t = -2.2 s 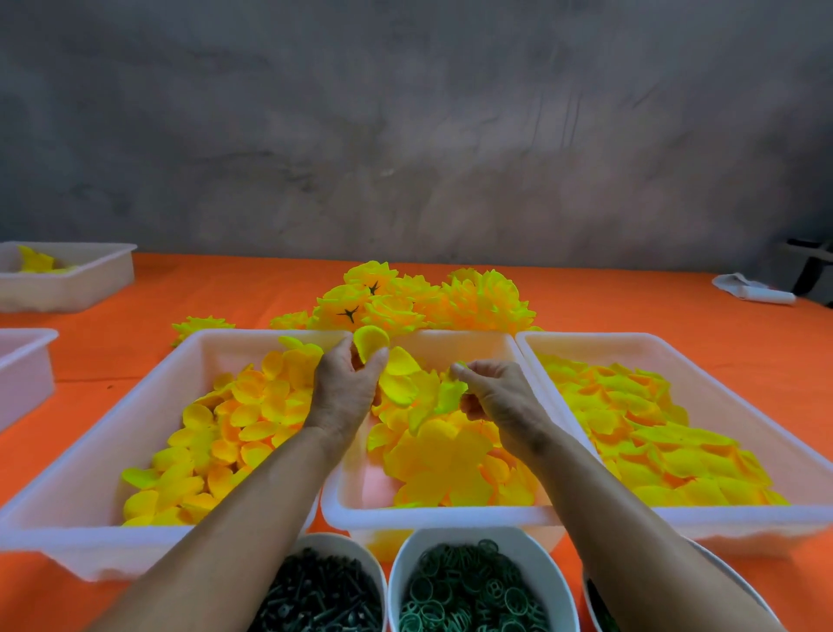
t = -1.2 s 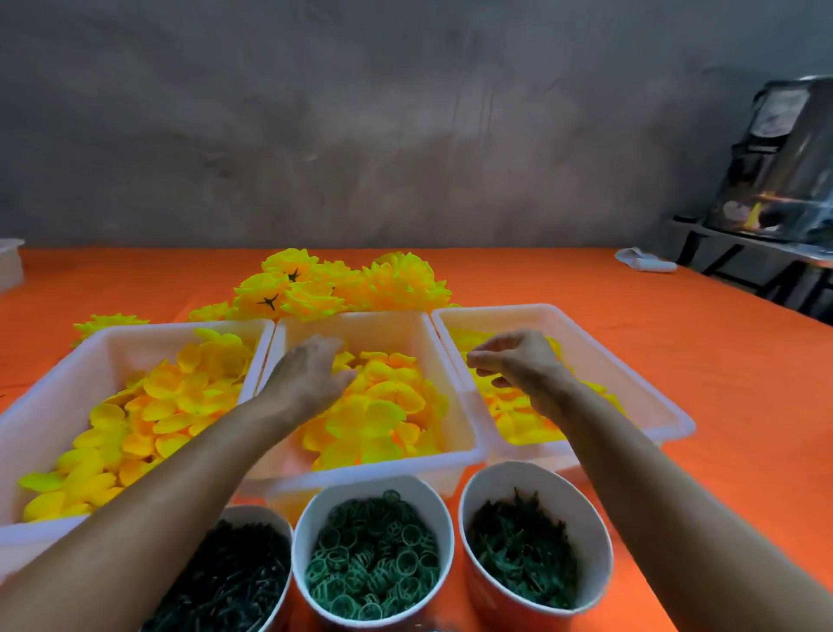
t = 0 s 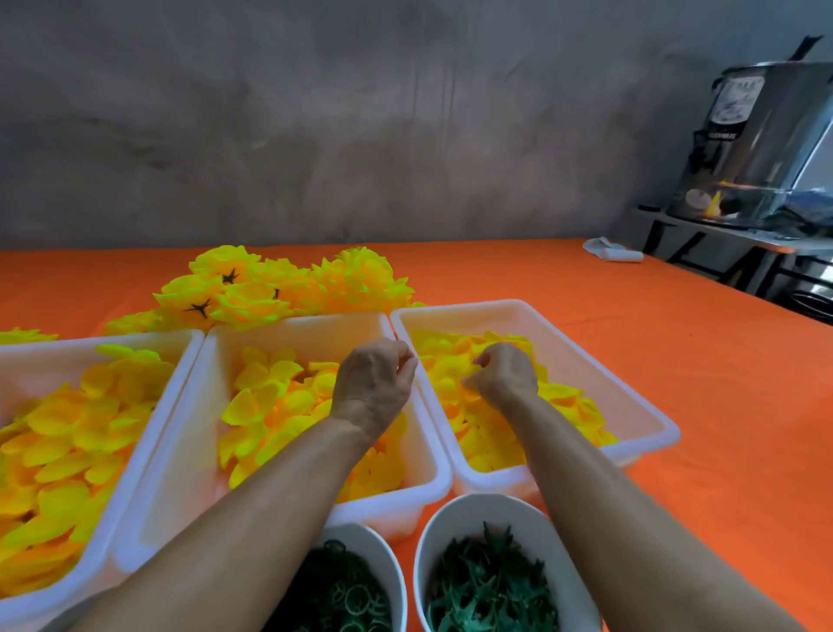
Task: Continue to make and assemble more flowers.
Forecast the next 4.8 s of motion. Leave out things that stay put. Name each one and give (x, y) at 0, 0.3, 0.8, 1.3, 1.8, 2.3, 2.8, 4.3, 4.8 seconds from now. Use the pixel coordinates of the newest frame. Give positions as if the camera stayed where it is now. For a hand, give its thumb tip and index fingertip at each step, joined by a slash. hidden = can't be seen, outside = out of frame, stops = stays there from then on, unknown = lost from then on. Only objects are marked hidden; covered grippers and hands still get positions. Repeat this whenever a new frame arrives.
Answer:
yellow fabric petal layer: hidden (473, 314) (430, 345) (418, 343) (418, 349) (410, 345) (418, 346) (406, 339) (416, 339)
left hand: (415, 351)/(410, 354) (401, 343)/(397, 349) (424, 349)/(424, 349) (413, 344)/(416, 334) (422, 359)/(415, 337) (412, 349)/(409, 330) (436, 363)/(415, 331) (419, 346)/(410, 320) (430, 352)/(431, 330)
right hand: (471, 374)/(477, 358) (482, 328)/(487, 320) (443, 343)/(457, 343) (428, 352)/(438, 344) (433, 339)/(445, 357) (429, 324)/(421, 332) (428, 337)/(429, 350) (422, 370)/(427, 345) (428, 352)/(432, 348)

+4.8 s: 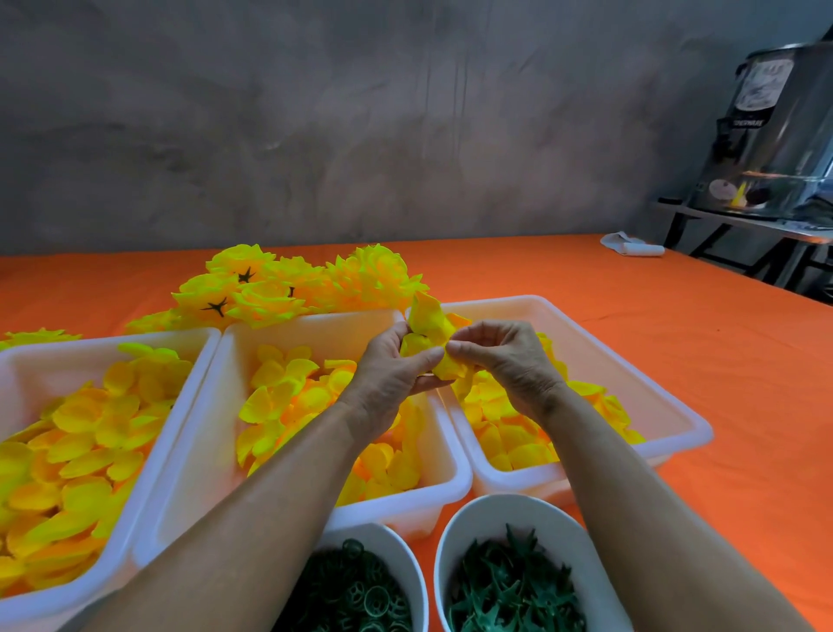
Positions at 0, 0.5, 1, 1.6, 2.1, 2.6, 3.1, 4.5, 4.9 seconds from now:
yellow fabric petal layer: (432, 335) (435, 344) (433, 340) (427, 333) (436, 341) (430, 353) (412, 329) (433, 338) (437, 339)
yellow fabric petal layer: hidden hidden hidden hidden (479, 326) (509, 318) hidden hidden hidden
left hand: (447, 348)/(448, 325) (452, 361)/(446, 330) (457, 360)/(446, 327) (451, 351)/(434, 326) (434, 363)/(436, 342) (417, 364)/(425, 349) (416, 341)/(412, 324) (443, 360)/(433, 331) (442, 341)/(427, 335)
right hand: (445, 348)/(449, 344) (444, 336)/(460, 354) (451, 328)/(470, 353) (448, 342)/(451, 351) (494, 313)/(491, 317) (541, 311)/(533, 310) (479, 363)/(482, 362) (439, 349)/(441, 349) (446, 335)/(440, 352)

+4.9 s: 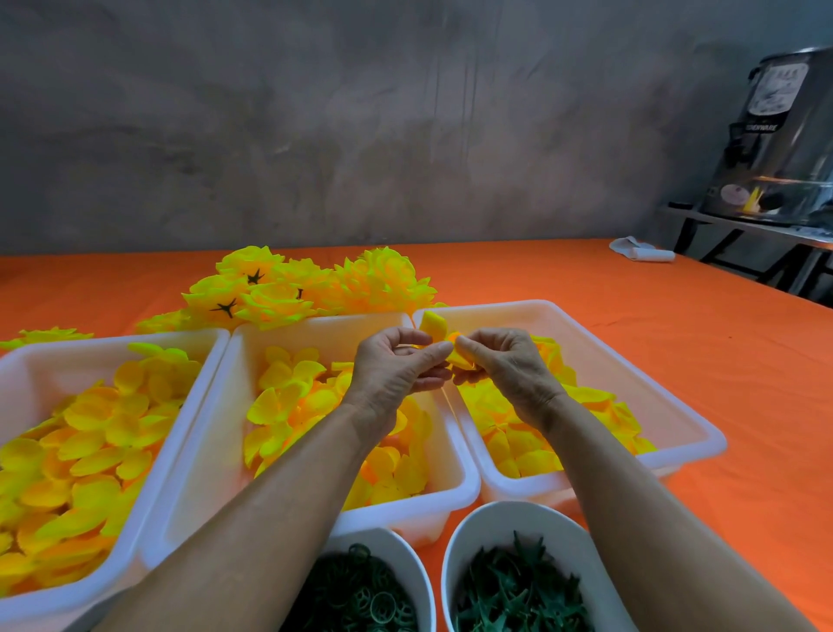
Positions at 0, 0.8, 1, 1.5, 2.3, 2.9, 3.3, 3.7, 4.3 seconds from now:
yellow fabric petal layer: (445, 343) (444, 343) (441, 348) (441, 340) (447, 344) (443, 343) (424, 332) (425, 327) (436, 327)
yellow fabric petal layer: hidden hidden hidden hidden (475, 336) (511, 308) (525, 331) hidden hidden
left hand: (450, 345)/(435, 339) (447, 351)/(438, 342) (450, 357)/(442, 345) (446, 350)/(438, 343) (436, 352)/(434, 351) (419, 343)/(410, 346) (400, 341)/(398, 342) (404, 332)/(400, 330) (414, 333)/(413, 326)
right hand: (454, 339)/(448, 356) (450, 339)/(447, 357) (457, 335)/(450, 351) (455, 336)/(450, 353) (489, 315)/(488, 339) (539, 308)/(521, 319) (559, 309)/(548, 330) (469, 382)/(470, 374) (490, 385)/(468, 386)

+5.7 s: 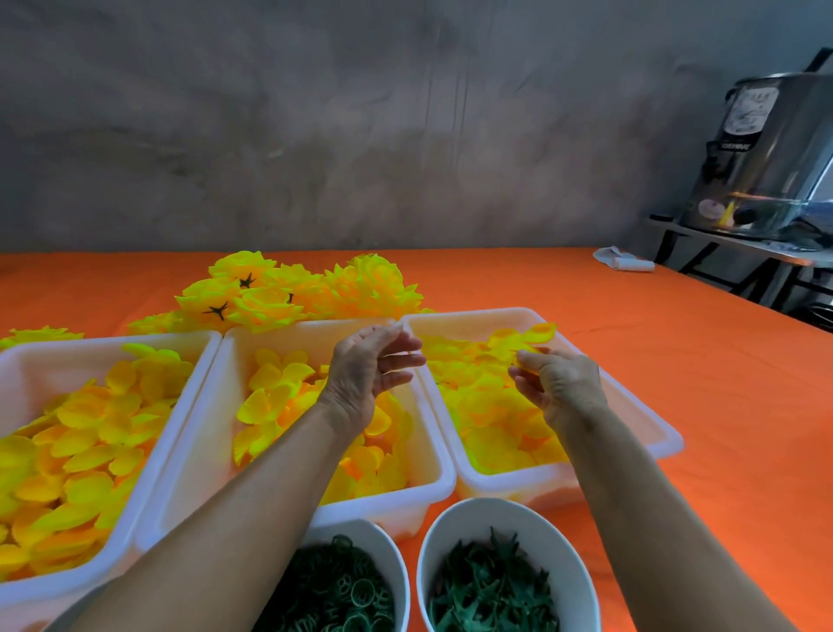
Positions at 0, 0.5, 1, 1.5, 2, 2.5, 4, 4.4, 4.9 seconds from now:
small dark green plastic stem piece: hidden hidden hidden hidden hidden hidden (26, 609) outside outside
left hand: (398, 322)/(411, 332) (365, 312)/(368, 317) (219, 461)/(222, 475) (70, 599)/(98, 568) (26, 623)/(66, 591) (22, 628)/(58, 598) (55, 574)/(27, 612) unknown
right hand: (512, 356)/(522, 355) (502, 372)/(497, 358) (238, 535)/(231, 543) outside outside/(91, 621) (114, 622)/(99, 621) outside outside unknown

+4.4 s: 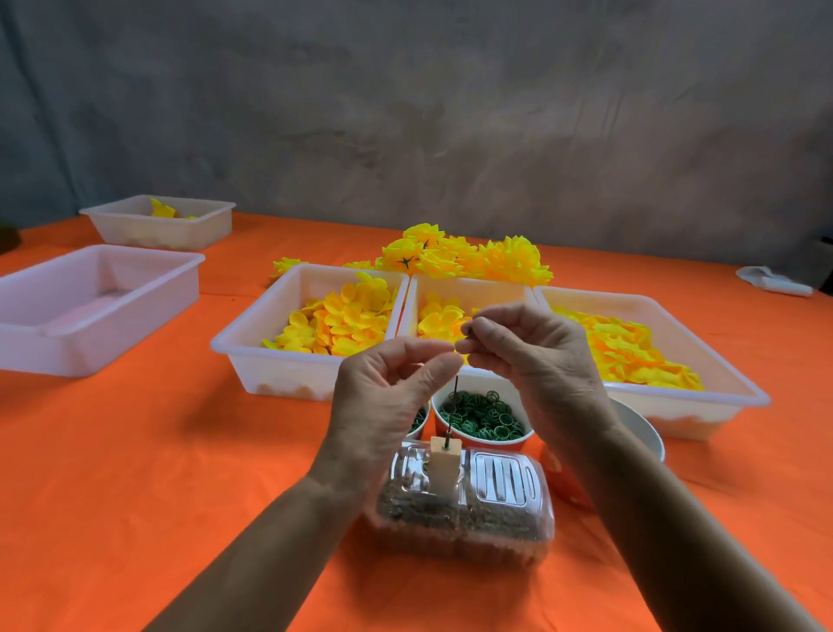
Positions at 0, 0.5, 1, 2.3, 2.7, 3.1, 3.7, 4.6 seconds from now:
small dark green plastic stem piece: (467, 330) (473, 362) (460, 366) (458, 363) (458, 365) (455, 367) (461, 366) (459, 374)
left hand: (462, 360)/(461, 350) (470, 386)/(465, 380) (473, 386)/(467, 379) (473, 384)/(467, 381) (476, 384)/(468, 382) (472, 381)/(465, 381) (476, 384)/(467, 382) (473, 390)/(458, 369)
right hand: (474, 326)/(472, 323) (483, 370)/(471, 347) (467, 373)/(458, 356) (449, 373)/(451, 360) (453, 371)/(447, 361) (446, 373)/(446, 364) (467, 365)/(463, 364) (456, 365)/(456, 360)

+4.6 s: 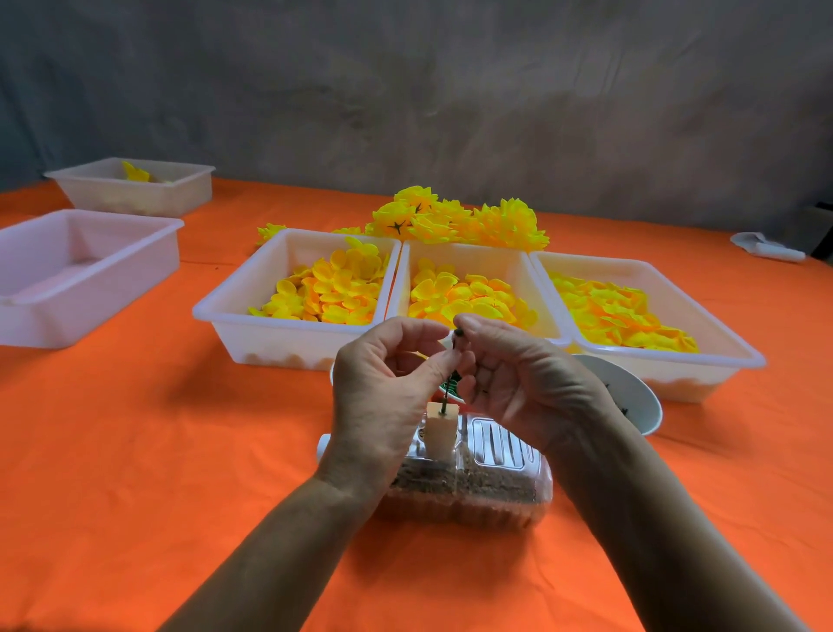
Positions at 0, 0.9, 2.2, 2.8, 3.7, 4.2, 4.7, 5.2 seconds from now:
small dark green plastic stem piece: (457, 336) (450, 338) (452, 392) (448, 390) (450, 388) (450, 390) (450, 399) (450, 399)
yellow five-lobed fabric petal: hidden hidden hidden hidden hidden (378, 259) (461, 238) (462, 286)
left hand: (473, 351)/(456, 330) (466, 345)/(454, 338) (459, 376)/(453, 385) (381, 306)/(379, 327) (309, 294)/(322, 294) (368, 249)/(365, 245) (443, 247)/(438, 215) (454, 269)/(451, 260)
right hand: (454, 326)/(453, 322) (444, 351)/(447, 340) (440, 396)/(443, 397) (433, 403)/(440, 404) (436, 400)/(446, 401) (439, 402)/(438, 395) (479, 264)/(460, 262) (460, 282)/(460, 280)

